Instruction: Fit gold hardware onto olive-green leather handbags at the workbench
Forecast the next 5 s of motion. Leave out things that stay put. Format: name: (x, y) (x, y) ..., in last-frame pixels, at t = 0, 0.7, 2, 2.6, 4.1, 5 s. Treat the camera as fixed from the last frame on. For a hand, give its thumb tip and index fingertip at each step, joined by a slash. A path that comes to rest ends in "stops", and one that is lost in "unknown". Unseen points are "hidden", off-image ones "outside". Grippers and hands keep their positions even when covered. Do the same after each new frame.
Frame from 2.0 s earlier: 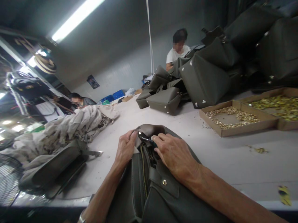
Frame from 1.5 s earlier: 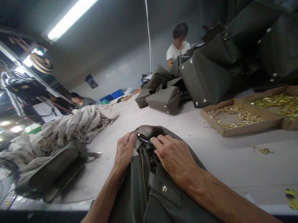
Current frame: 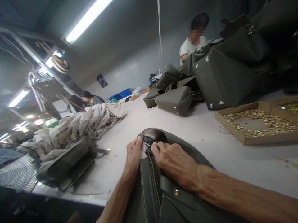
olive-green leather handbag: (163, 186) (167, 186) (168, 181) (168, 183) (142, 168) (142, 210)
green-handled pliers: (150, 144) (173, 154) (168, 152) (166, 151) (212, 142) (199, 155)
left hand: (143, 134)/(144, 144) (144, 135)/(148, 138) (145, 135)/(149, 137) (145, 135)/(150, 135) (143, 116)/(147, 114) (153, 148)/(146, 163)
right hand: (160, 153)/(153, 149) (168, 158)/(156, 147) (163, 155)/(154, 143) (163, 153)/(153, 141) (217, 150)/(206, 138) (160, 174)/(154, 151)

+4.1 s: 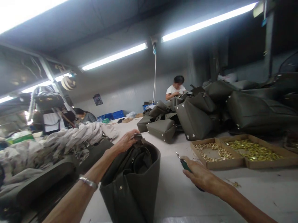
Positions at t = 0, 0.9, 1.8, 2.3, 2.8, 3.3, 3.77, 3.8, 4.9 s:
olive-green leather handbag: (132, 183) (129, 217) outside (124, 198) (119, 206) (120, 212) (120, 210) stops
green-handled pliers: (185, 165) (177, 176) stops
left hand: (138, 139)/(141, 137) (143, 163)/(136, 177) (139, 167)/(133, 175) (128, 150)/(125, 154) (123, 153)/(120, 160) (125, 155)/(120, 163) (126, 154)/(122, 162) (125, 154)/(121, 162) (128, 155)/(125, 162)
right hand: (187, 170)/(181, 161) (146, 189)/(143, 168) (137, 191)/(140, 171) (152, 180)/(152, 171) (151, 187)/(149, 175) (151, 185)/(151, 170) (151, 181)/(152, 171) (151, 181)/(152, 172) (155, 187)/(154, 183)

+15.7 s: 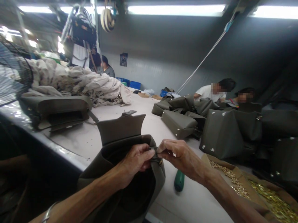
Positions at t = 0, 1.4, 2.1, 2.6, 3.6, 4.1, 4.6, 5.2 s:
olive-green leather handbag: (125, 186) (127, 184) (125, 189) (125, 190) (128, 183) (125, 186) (121, 188) (118, 191)
right hand: (159, 153)/(164, 158) (158, 152)/(159, 154) (158, 155)/(158, 146) (159, 155)/(160, 159) (162, 158)/(162, 159) (164, 165)/(165, 164) (161, 167)/(166, 177) (162, 157)/(165, 161)

